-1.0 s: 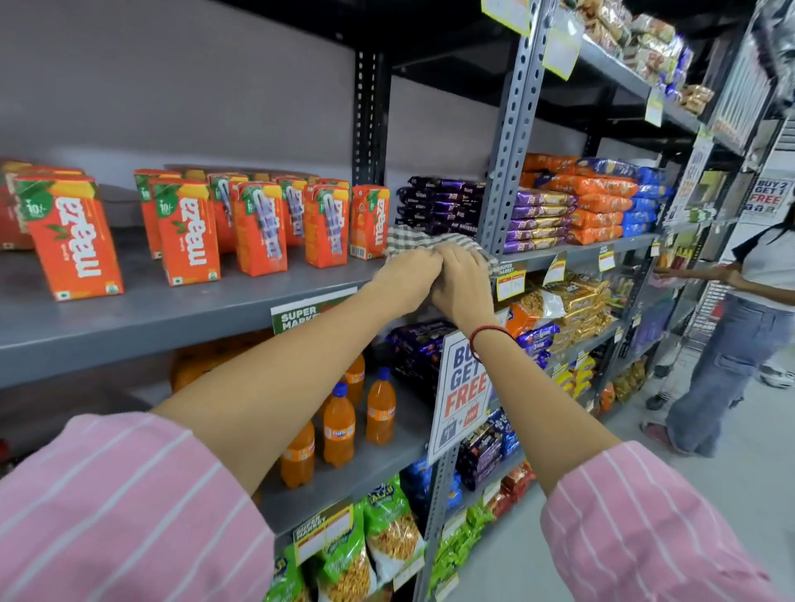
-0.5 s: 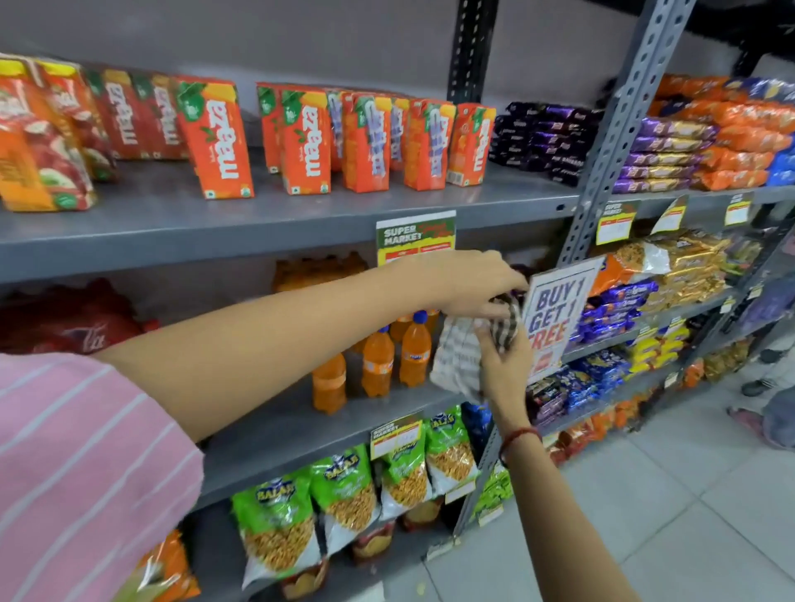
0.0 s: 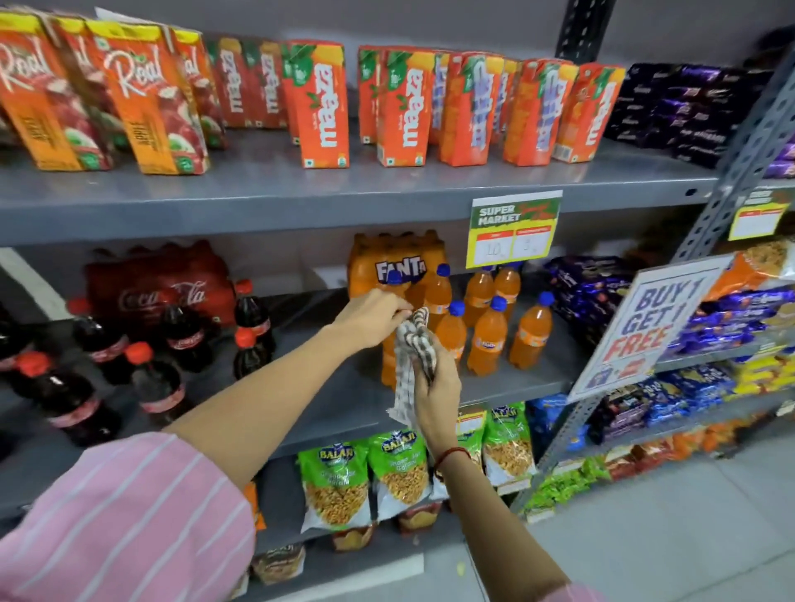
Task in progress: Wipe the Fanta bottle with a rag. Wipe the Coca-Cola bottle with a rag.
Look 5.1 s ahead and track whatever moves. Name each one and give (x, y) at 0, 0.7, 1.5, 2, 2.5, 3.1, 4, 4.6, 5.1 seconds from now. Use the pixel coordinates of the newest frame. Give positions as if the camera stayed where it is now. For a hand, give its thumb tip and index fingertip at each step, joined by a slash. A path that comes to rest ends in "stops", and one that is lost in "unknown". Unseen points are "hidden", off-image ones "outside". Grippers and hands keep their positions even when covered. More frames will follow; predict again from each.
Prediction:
checkered rag: (412, 360) (398, 379) (395, 385) (395, 410) (305, 405) (257, 403) (279, 407) (301, 388) (263, 422)
left hand: (407, 311)/(411, 305) (407, 317)/(408, 306) (406, 316)/(407, 306) (408, 314)/(407, 305) (266, 318)/(264, 312) (250, 329)/(252, 317) stops
right hand: (420, 359)/(428, 334) (399, 411)/(387, 366) (393, 383)/(422, 358) (396, 402)/(408, 395) (305, 386)/(317, 358) (269, 431)/(245, 381) (248, 444)/(236, 420) (306, 379)/(307, 360) (273, 423)/(282, 380)

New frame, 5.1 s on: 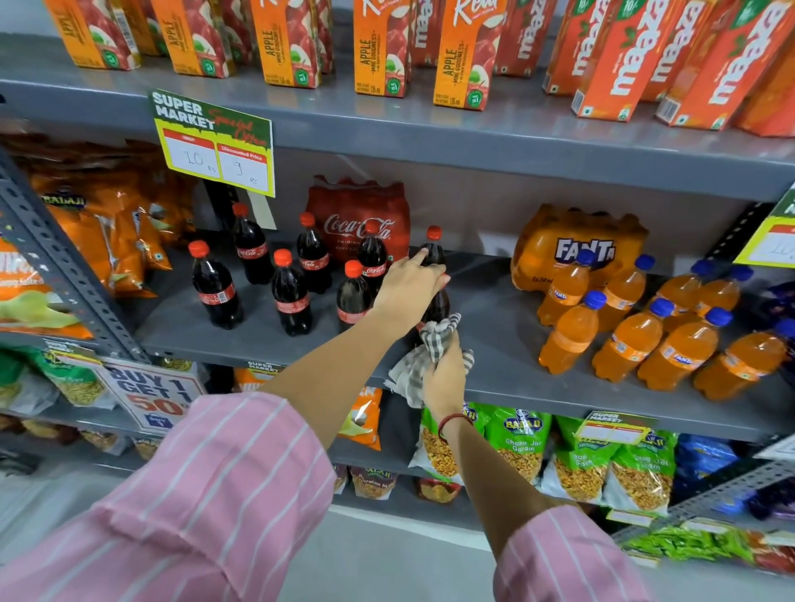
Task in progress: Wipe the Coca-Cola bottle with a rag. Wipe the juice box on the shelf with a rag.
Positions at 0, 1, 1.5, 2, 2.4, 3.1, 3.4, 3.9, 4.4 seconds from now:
checkered rag: (425, 360) (375, 317) (358, 339) (365, 360) (380, 304) (382, 330) (360, 342) (382, 361) (614, 316)
left hand: (441, 271)/(438, 260) (358, 266)/(356, 264) (356, 267)/(356, 265) (352, 266)/(351, 267) (341, 270)/(354, 259) (335, 272)/(359, 250) (335, 283)/(355, 252) (355, 285)/(360, 250) (602, 322)/(644, 245)
right hand: (435, 363)/(449, 328) (344, 342)/(341, 306) (321, 345)/(324, 324) (361, 365)/(348, 347) (377, 310)/(387, 270) (383, 331)/(395, 301) (355, 350)/(374, 311) (402, 351)/(379, 318) (635, 330)/(624, 280)

